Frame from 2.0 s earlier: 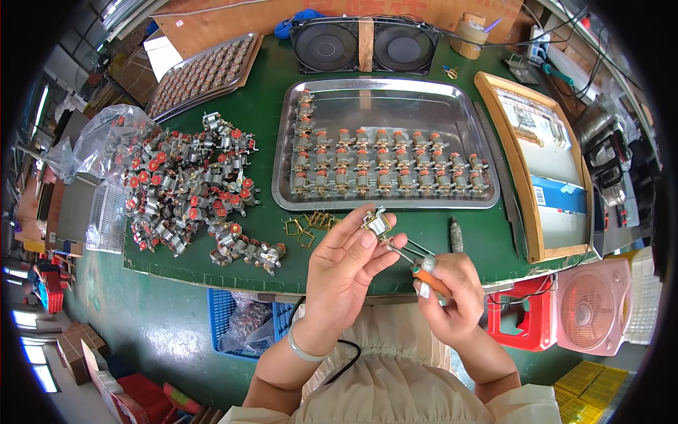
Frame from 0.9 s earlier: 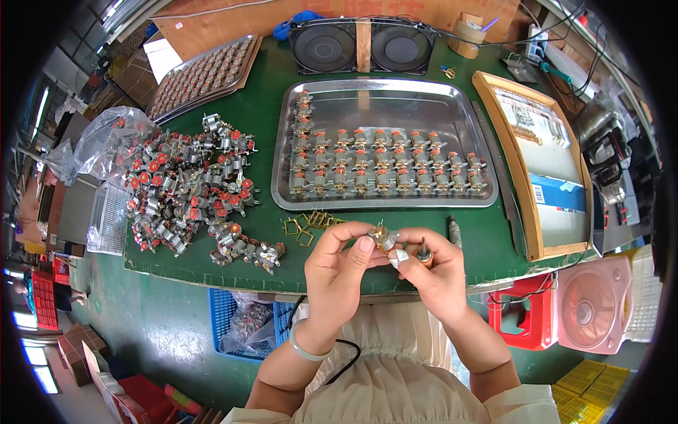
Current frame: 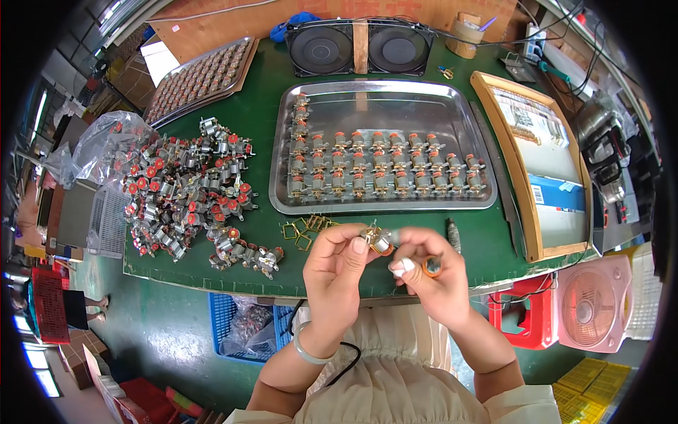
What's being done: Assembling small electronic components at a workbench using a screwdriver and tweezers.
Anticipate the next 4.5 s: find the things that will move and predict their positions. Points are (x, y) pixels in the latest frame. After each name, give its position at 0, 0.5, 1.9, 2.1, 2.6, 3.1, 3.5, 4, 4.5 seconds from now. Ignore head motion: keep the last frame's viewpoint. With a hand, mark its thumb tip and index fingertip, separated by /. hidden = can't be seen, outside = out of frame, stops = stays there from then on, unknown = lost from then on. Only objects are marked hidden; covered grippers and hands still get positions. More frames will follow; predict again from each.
orange-handled screwdriver: (431, 266) (441, 266) (442, 251) (449, 251) (411, 259) (371, 265) (339, 269) (307, 255) (326, 263)
metal tweezers: hidden (410, 238) (418, 261) stops
small metal component with red cap: (379, 241) (369, 228) (401, 237) (411, 234) (455, 140) (450, 146) stops
left hand: (361, 244)/(363, 230) (360, 236)/(357, 230) (402, 256)/(392, 223) (408, 249)/(396, 221) (386, 248)/(362, 201) (251, 281)/(252, 258) (260, 273)/(258, 254) (274, 272)/(260, 249) (279, 273)/(273, 249)
right hand: (395, 263)/(396, 242) (425, 260)/(426, 242) (429, 250)/(431, 233) (432, 251)/(433, 234) (479, 154)/(470, 142) (472, 151)/(462, 141) (325, 261)/(316, 237) (293, 273)/(285, 256) (300, 271)/(282, 246)

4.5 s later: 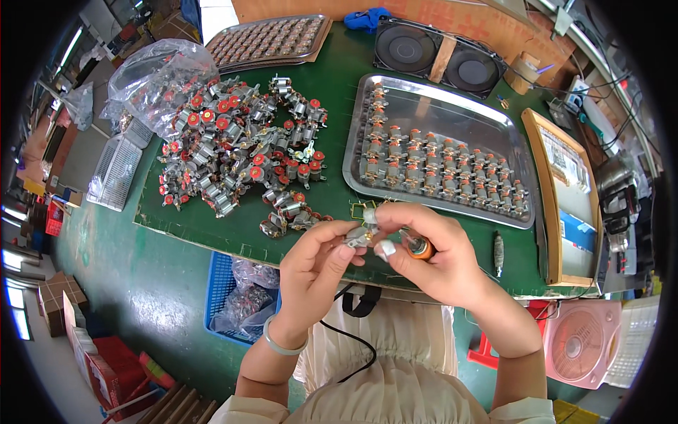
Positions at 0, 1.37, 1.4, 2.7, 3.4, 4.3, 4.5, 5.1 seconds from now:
orange-handled screwdriver: (418, 246) (504, 248) (508, 253) (487, 267) (514, 259) (481, 270) (469, 282) (466, 275)
grey tape-wrapped metal tool: (498, 253) (499, 242) (501, 244) (473, 259) (505, 248) (453, 262) (451, 260) (446, 256)
small metal component with red cap: (362, 234) (392, 226) (397, 225) (447, 257) (442, 241) (429, 226) (422, 226) (416, 227)
left hand: (351, 250)/(351, 224) (389, 236)/(382, 215) (390, 234)/(385, 216) (437, 260)/(440, 250) (434, 238)/(433, 232) (416, 232)/(419, 222) (406, 230)/(409, 219) (400, 229)/(403, 220)
right hand: (385, 251)/(378, 220) (478, 246)/(497, 230) (487, 254)/(505, 239) (466, 262)/(467, 238) (501, 257)/(515, 245) (455, 282)/(458, 266) (447, 270)/(453, 256) (441, 267)/(447, 263)

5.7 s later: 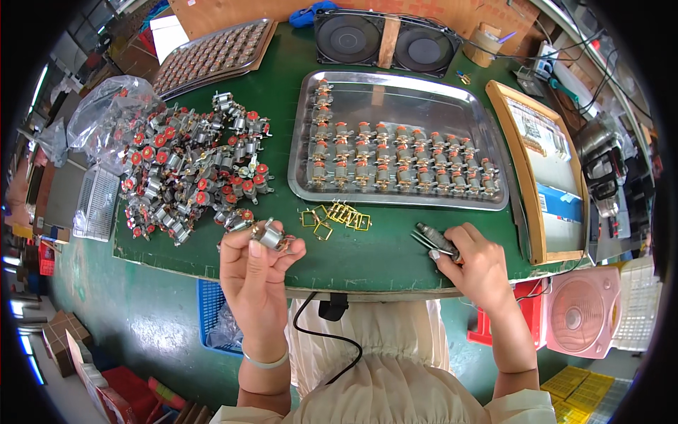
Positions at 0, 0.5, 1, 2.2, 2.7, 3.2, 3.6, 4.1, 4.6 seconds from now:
orange-handled screwdriver: (456, 255) (375, 243) (422, 232) (406, 261) (406, 250) (411, 257) (406, 258) (403, 262) (452, 245)
small metal component with red cap: (270, 236) (275, 251) (368, 245) (350, 212) (355, 210) (359, 220) (352, 222) (360, 224) (368, 225)
small brass frame clip: hidden (359, 221) (370, 236) (353, 216) (358, 214) (354, 217) (347, 219) (356, 221) (364, 223)
left hand: (252, 245)/(255, 230) (257, 257)/(259, 244) (357, 247)/(356, 233) (339, 218)/(340, 192) (346, 219)/(340, 191) (351, 232)/(339, 199) (345, 235)/(334, 202) unknown
right hand: (438, 261)/(451, 238) (375, 241)/(365, 208) (387, 242)/(389, 204) (407, 269)/(406, 242) (414, 261)/(403, 232) (412, 265)/(406, 259) (407, 263)/(414, 248) (418, 253)/(400, 258) (454, 243)/(454, 227)

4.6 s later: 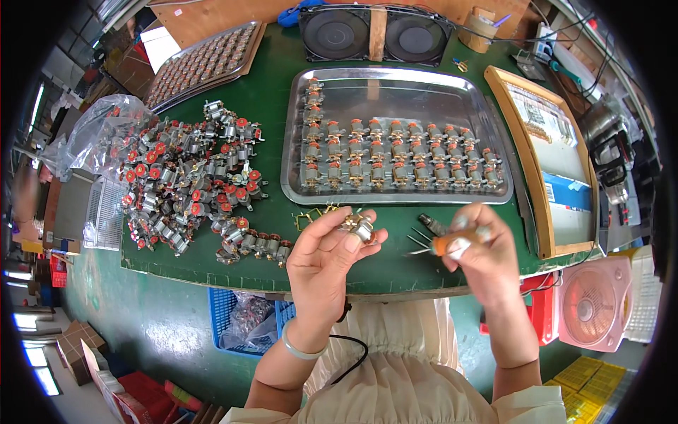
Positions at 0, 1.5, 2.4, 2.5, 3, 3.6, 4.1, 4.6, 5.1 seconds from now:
orange-handled screwdriver: (450, 244) (425, 215) (422, 211) (419, 195) (442, 221) (473, 242) (489, 246) (484, 270) (429, 258)
small metal component with red cap: (359, 227) (397, 248) (399, 243) (397, 242) (397, 245) (412, 252) (414, 250) (397, 227) (382, 218)
small brass frame clip: (355, 225) hidden hidden hidden hidden (411, 257) (413, 254) (397, 230) (382, 221)
left hand: (347, 238)/(339, 204) (393, 259)/(394, 238) (397, 254)/(396, 231) (394, 255)/(395, 233) (395, 255)/(397, 232) (393, 239)/(410, 226) (396, 237)/(411, 223) (375, 222)/(392, 218) (360, 219)/(375, 210)
right hand: (451, 242)/(452, 224) (438, 202)/(430, 160) (426, 196)/(423, 151) (429, 199)/(419, 149) (436, 202)/(456, 213) (440, 242)/(433, 229) (470, 237)/(456, 227) (481, 256)/(465, 245) (436, 270)/(428, 242)

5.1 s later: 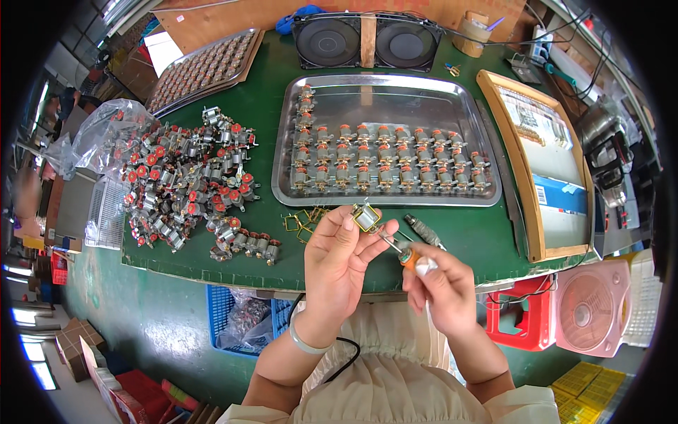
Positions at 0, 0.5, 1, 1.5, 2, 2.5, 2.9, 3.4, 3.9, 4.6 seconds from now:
orange-handled screwdriver: (413, 260) (419, 263) (426, 259) (427, 247) (432, 256) (431, 251) (445, 262) (476, 246) (446, 253) (448, 280)
metal tweezers: (407, 237) (407, 237) (407, 237) (407, 237) (407, 237) (407, 237) (407, 237) (407, 237) (423, 236) (424, 241)
grey tape-wrapped metal tool: (424, 231) (424, 231) (424, 231) (424, 231) (424, 231) (418, 226) (420, 240) (433, 242) (444, 244) (457, 246)
small metal component with red cap: (367, 219) (366, 221) (381, 230) (384, 231) (386, 232) (355, 219) (378, 220) (393, 219) (400, 214) (403, 219)
small brass frame clip: (367, 223) (365, 223) (376, 232) (380, 230) (381, 231) (353, 221) (376, 222) (390, 218) (399, 220) (401, 222)
left hand: (345, 219)/(361, 212) (347, 221)/(360, 212) (360, 229)/(367, 217) (367, 237)/(369, 222) (366, 235)/(370, 221) (335, 216)/(342, 207) (359, 220)/(369, 209) (375, 219)/(385, 207) (384, 221)/(387, 212) (399, 239)/(393, 221)
right hand: (420, 272)/(414, 244) (414, 264)/(423, 245) (395, 259)/(408, 228) (394, 253)/(391, 234) (394, 259)/(394, 240) (426, 247)/(432, 228) (425, 252)/(436, 229) (447, 247)/(447, 245) (436, 257)/(438, 238) (436, 266)/(436, 247)

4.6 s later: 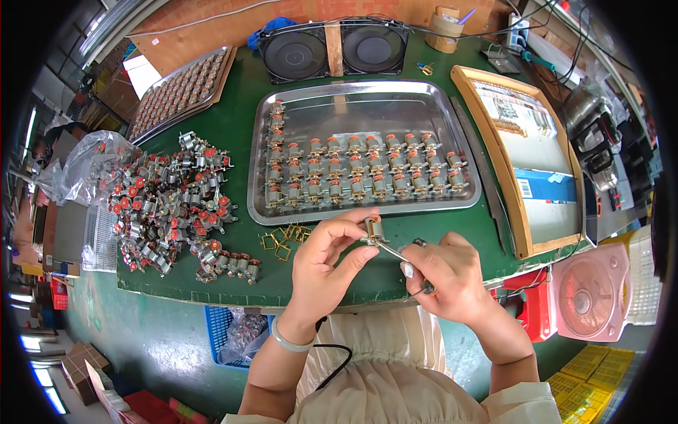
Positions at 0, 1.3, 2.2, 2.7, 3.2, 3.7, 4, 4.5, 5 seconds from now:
orange-handled screwdriver: (426, 287) hidden (353, 251) (278, 254) (268, 297) (281, 288) (305, 297) (335, 280) (339, 269)
metal tweezers: (394, 252) (403, 266) stops
small metal component with red cap: (374, 230) (460, 154) hidden hidden hidden hidden hidden hidden hidden
small metal component with red cap: (253, 270) (253, 270) (253, 270) (248, 268) (239, 268) (258, 272) (276, 280) (291, 270) (289, 270)
left hand: (372, 251)/(364, 233) (366, 246)/(336, 203) (233, 280)/(232, 263) (253, 278)/(242, 260) (256, 275)/(240, 258) (273, 279)/(262, 260) (293, 288)/(289, 268) (305, 282)/(298, 262) (293, 278)/(282, 262)
right hand: (414, 274)/(409, 256) (471, 154)/(463, 145) (334, 248)/(325, 227) (252, 284)/(265, 270) (265, 272)/(245, 256) (288, 274)/(275, 262) (303, 277)/(287, 265) (321, 268)/(301, 257) (317, 278)/(312, 264)

